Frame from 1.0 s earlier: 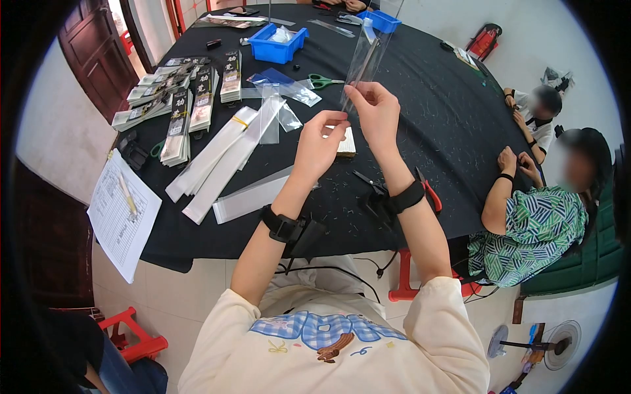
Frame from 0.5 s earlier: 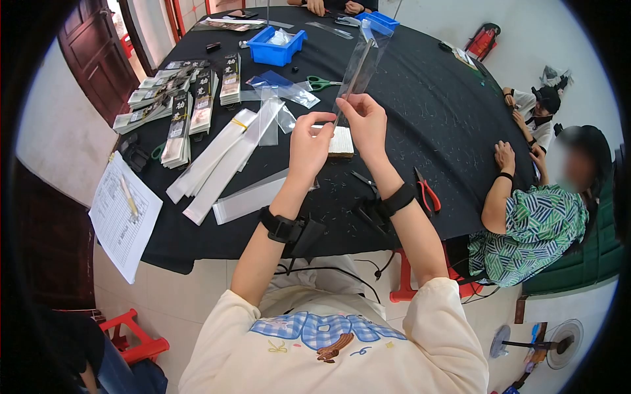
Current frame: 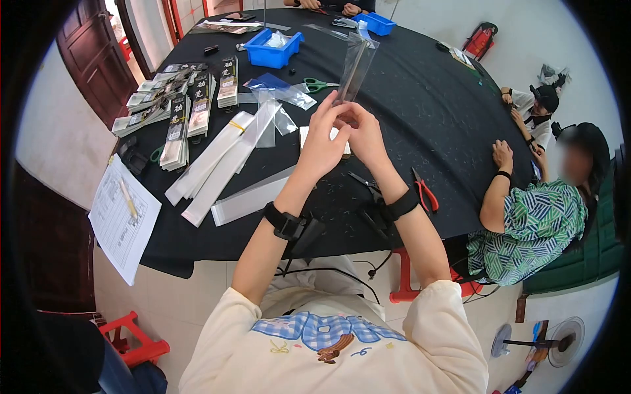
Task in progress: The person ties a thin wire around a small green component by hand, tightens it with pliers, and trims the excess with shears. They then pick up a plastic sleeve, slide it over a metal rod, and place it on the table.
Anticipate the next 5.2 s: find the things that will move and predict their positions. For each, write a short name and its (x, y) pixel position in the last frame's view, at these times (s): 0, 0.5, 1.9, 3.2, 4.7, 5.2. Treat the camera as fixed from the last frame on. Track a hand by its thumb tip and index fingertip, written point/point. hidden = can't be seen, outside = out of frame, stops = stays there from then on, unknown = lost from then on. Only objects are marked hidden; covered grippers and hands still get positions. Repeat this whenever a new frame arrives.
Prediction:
clear plastic sleeve: (351, 76) (349, 85) (343, 113) (328, 183) (263, 189) (262, 188)
left hand: (349, 129)/(350, 106) (348, 129)/(348, 107) (359, 157)/(349, 106) (317, 222)/(318, 220) (261, 213)/(252, 200) (258, 211)/(254, 201)
right hand: (339, 119)/(339, 108) (370, 49)/(371, 46) (413, 68)/(387, 68) (349, 126)/(343, 135) (438, 174)/(436, 175) (403, 156)/(406, 156)

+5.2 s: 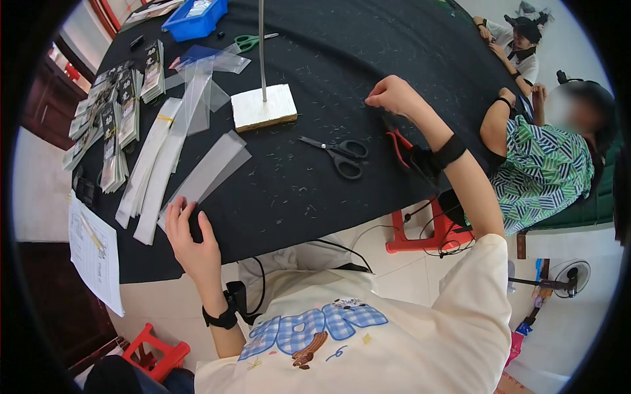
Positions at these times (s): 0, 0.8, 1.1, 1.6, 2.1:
thin wire: hidden (356, 98) (338, 132) (311, 191) (309, 192)
left hand: (199, 215)/(193, 204) (195, 217)/(191, 207) (237, 222)/(234, 194) (302, 199)/(300, 192) (302, 199)/(299, 196)
right hand: (369, 102)/(374, 102) (362, 100)/(366, 103) (348, 136)/(352, 130) (332, 195)/(328, 188) (333, 198)/(330, 188)

